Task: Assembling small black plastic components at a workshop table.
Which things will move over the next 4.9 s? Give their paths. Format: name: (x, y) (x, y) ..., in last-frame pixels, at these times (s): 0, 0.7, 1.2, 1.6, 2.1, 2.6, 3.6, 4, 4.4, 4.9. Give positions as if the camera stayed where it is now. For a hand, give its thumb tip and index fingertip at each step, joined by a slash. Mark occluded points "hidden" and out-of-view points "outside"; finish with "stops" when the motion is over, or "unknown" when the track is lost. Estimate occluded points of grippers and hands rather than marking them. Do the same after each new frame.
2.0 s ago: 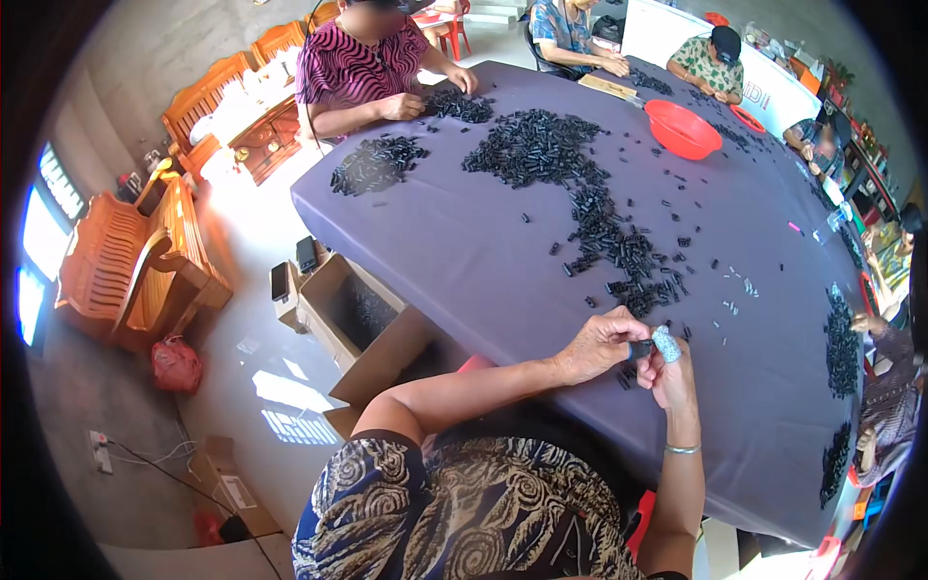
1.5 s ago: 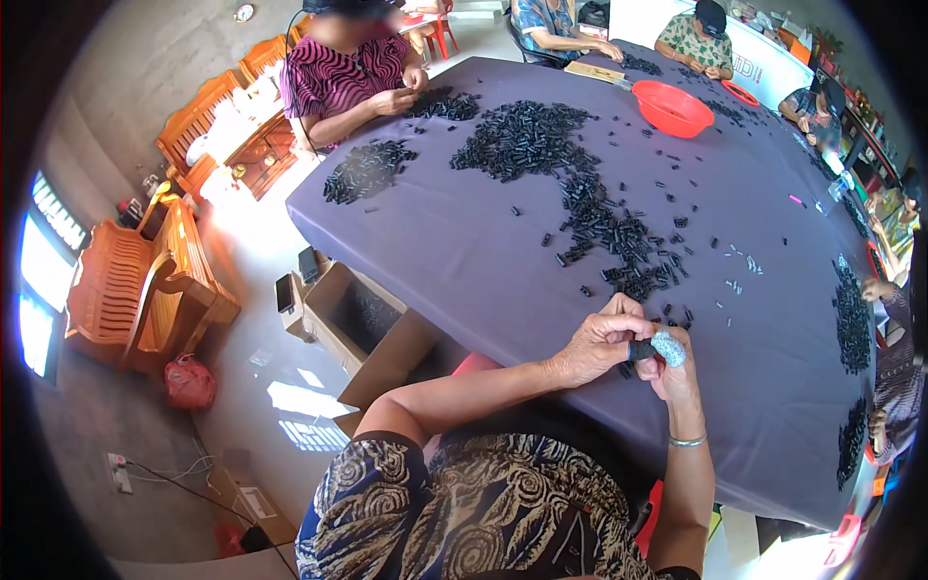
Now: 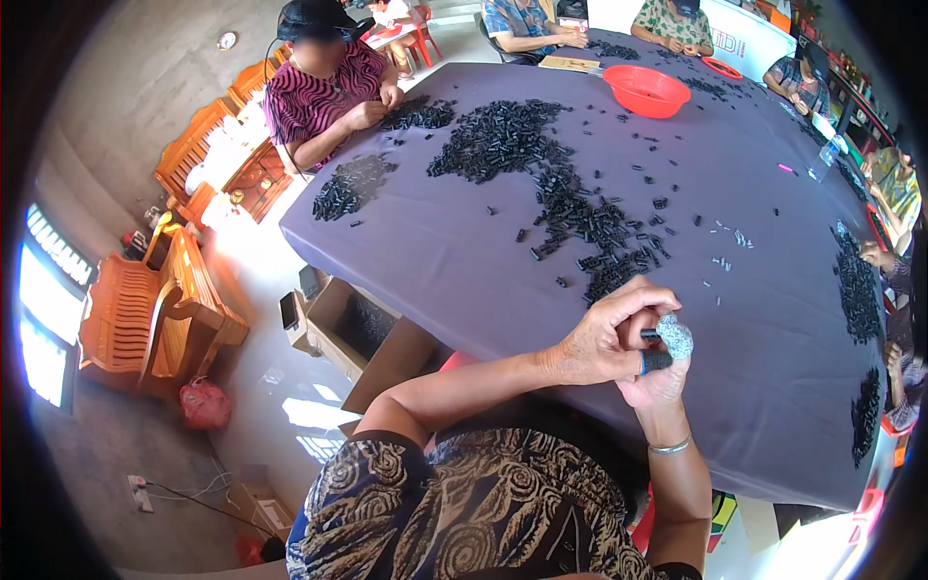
left hand: (660, 355)/(677, 310) (620, 331)/(631, 313) (480, 317)/(491, 309) (479, 295)/(491, 286) (475, 301)/(491, 281) (464, 291)/(473, 278) (448, 284)/(459, 263) (449, 284)/(460, 266) (458, 287)/(469, 273) (463, 300)/(474, 283)
right hand: (682, 318)/(649, 324) (642, 302)/(623, 338) (607, 247)/(600, 209) (429, 10)/outside (527, 2)/outside (901, 201)/(904, 191) (689, 309)/(701, 303) (696, 325)/(703, 313) (699, 338)/(702, 325) (710, 333)/(690, 359)

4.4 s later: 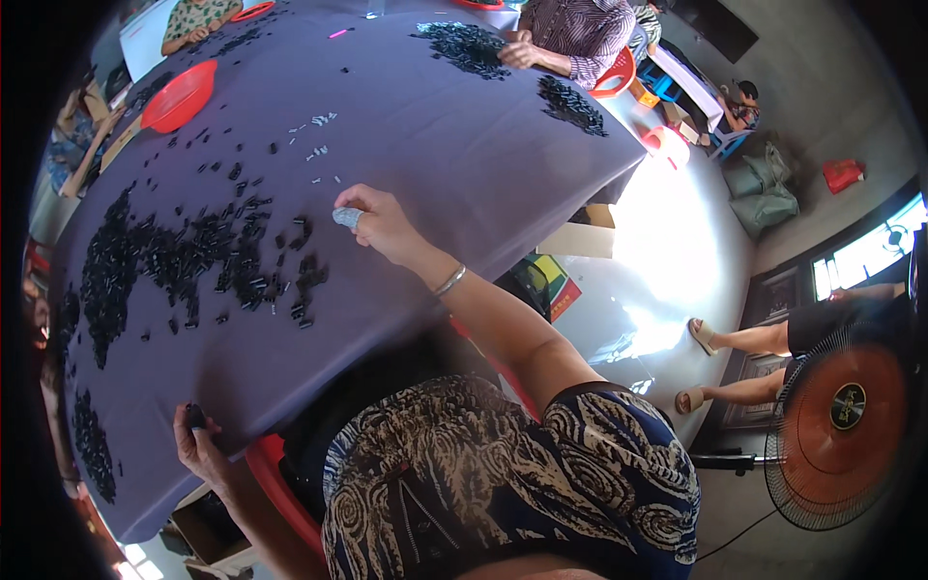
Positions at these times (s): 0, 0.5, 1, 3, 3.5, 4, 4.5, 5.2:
small black plastic component: hidden hidden hidden (300, 264) (300, 266) hidden hidden (286, 308)
left hand: (192, 419)/(184, 401) (204, 422)/(192, 403) (204, 411)/(197, 398) (228, 398)/(225, 376) (300, 331)/(304, 305) (284, 321)/(280, 305) stops
right hand: (348, 219)/(339, 209) (348, 207)/(358, 240) (346, 207)/(368, 239) (320, 270)/(310, 261) (321, 268)/(308, 263) (309, 282)/(298, 284) (298, 294)/(287, 297) (298, 302)/(290, 306)

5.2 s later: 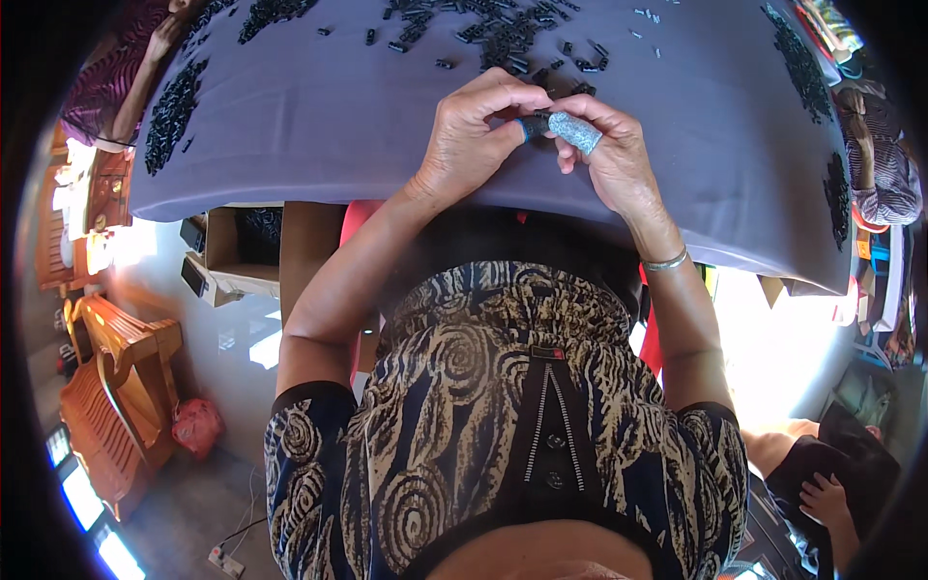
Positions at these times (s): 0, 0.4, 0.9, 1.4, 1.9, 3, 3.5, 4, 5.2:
small black plastic component: (542, 113) (554, 115) (539, 118) (486, 77) hidden hidden hidden hidden hidden
left hand: (523, 122)/(548, 99) (537, 123)/(548, 89) (538, 132)/(542, 108) (478, 99)/(495, 72) (492, 102)/(509, 81) (481, 104)/(495, 81) (490, 98)/(501, 80) stops
right hand: (561, 119)/(547, 115) (576, 118)/(560, 108) (565, 129)/(548, 117) (603, 83)/(595, 71) (565, 87)/(561, 80) (510, 111)/(497, 86) (682, 43)/(679, 31) (658, 53)/(651, 42) (588, 63)/(568, 49)

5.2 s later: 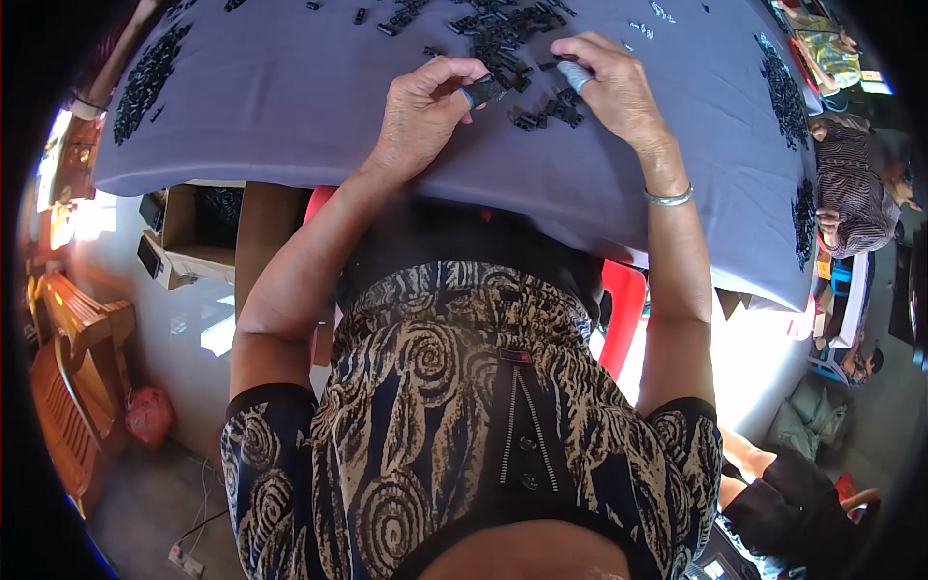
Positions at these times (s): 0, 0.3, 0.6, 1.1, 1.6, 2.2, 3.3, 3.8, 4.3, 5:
small black plastic component: (550, 64) (533, 60) (514, 55) (491, 65) (481, 69) (501, 69) hidden hidden hidden hidden
left hand: (474, 89)/(489, 75) (476, 90)/(492, 73) (476, 88)/(491, 67) (473, 87)/(492, 63) (466, 89)/(487, 64) (478, 91)/(492, 69) (525, 229)/(533, 160) (492, 129)/(498, 89) (401, 64)/(415, 46) (402, 71)/(415, 50)
right hand: (576, 69)/(559, 52) (559, 66)/(533, 52) (528, 53)/(515, 44) (503, 61)/(493, 52) (494, 67)/(486, 55) (529, 48)/(499, 96) (452, 173)/(455, 190) (495, 94)/(492, 127) (662, 35)/(649, 85) (549, 131)/(543, 115)

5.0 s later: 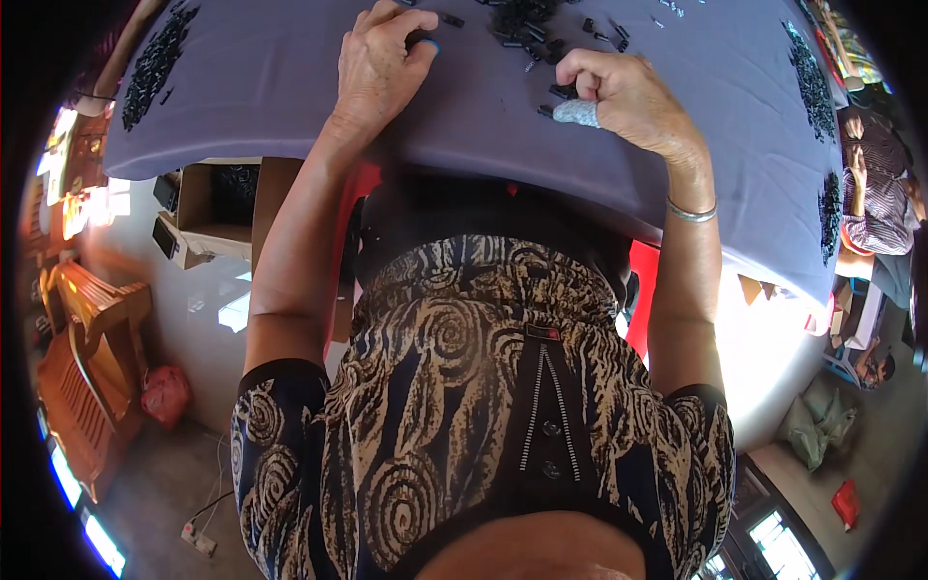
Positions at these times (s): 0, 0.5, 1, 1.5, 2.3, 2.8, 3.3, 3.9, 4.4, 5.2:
small black plastic component: hidden hidden hidden hidden (547, 50) (515, 48) hidden hidden hidden hidden
left hand: (423, 41)/(436, 21) (436, 47)/(454, 27) (456, 53)/(478, 36) (449, 58)/(467, 43) (501, 79)/(522, 43) (504, 64)/(514, 39) (488, 52)/(501, 29) (497, 77)/(523, 53) (495, 73)/(516, 50) (491, 65)/(499, 45)
right hand: (578, 105)/(572, 88) (575, 80)/(573, 71) (561, 77)/(546, 65) (579, 46)/(573, 37) (554, 65)/(557, 51) (536, 58)/(529, 45) (552, 84)/(533, 73) (543, 47)/(536, 31) (530, 57)/(523, 36) (662, 47)/(649, 24)

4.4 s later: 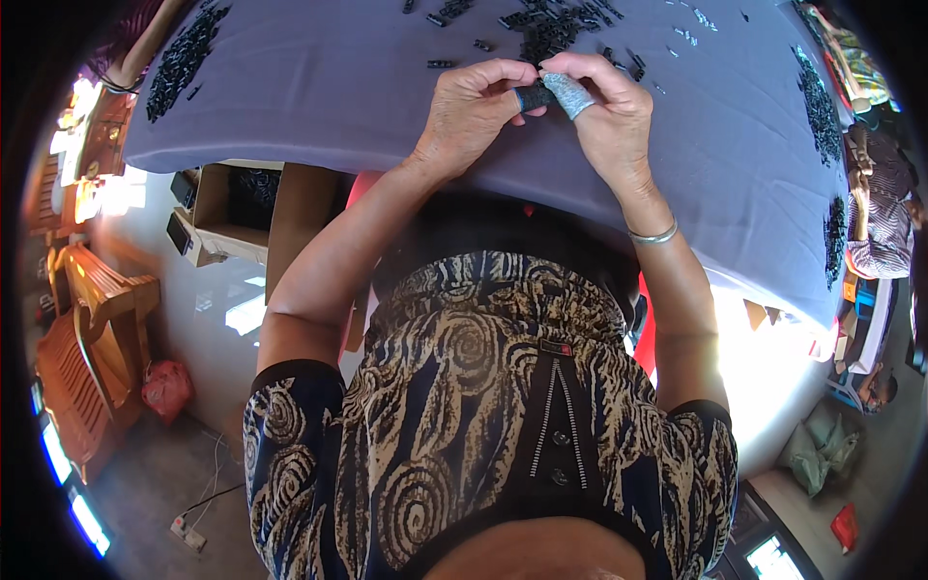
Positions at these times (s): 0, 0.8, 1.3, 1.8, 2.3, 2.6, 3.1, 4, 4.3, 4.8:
small black plastic component: hidden hidden hidden hidden (607, 56) (574, 59) (548, 75) (548, 73) hidden hidden
left hand: (520, 97)/(542, 76) (517, 89)/(526, 70) (521, 88)/(532, 76) (515, 88)/(531, 73) (519, 93)/(536, 75) (530, 96)/(547, 75) (529, 94)/(546, 72) (523, 92)/(542, 75) (527, 108)/(553, 86) (569, 146)/(586, 122)
right hand: (555, 83)/(550, 63) (678, 77)/(666, 54) (667, 90)/(659, 76) (651, 76)/(638, 55) (629, 67)/(613, 52) (590, 58)/(573, 49) (560, 69)/(548, 58) (570, 66)/(557, 45) (566, 77)/(549, 120) (540, 108)/(529, 139)

